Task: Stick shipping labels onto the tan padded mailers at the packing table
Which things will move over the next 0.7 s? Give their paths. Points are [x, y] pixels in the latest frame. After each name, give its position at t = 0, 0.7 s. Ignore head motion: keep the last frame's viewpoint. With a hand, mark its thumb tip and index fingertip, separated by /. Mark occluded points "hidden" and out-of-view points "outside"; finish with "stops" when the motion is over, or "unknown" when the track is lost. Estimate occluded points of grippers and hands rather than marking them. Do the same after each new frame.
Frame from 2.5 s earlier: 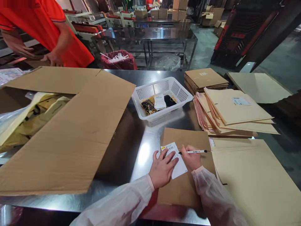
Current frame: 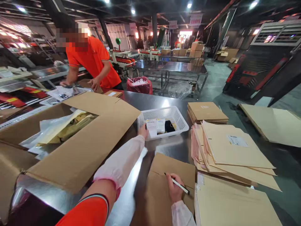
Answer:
white paper label with yellow corner: [151, 129] [154, 134]
black and white marker pen: [177, 183] [157, 142]
left hand: [148, 130]/[147, 125] [154, 149]/[155, 144]
right hand: [167, 174]/[167, 179] [181, 180]/[184, 171]

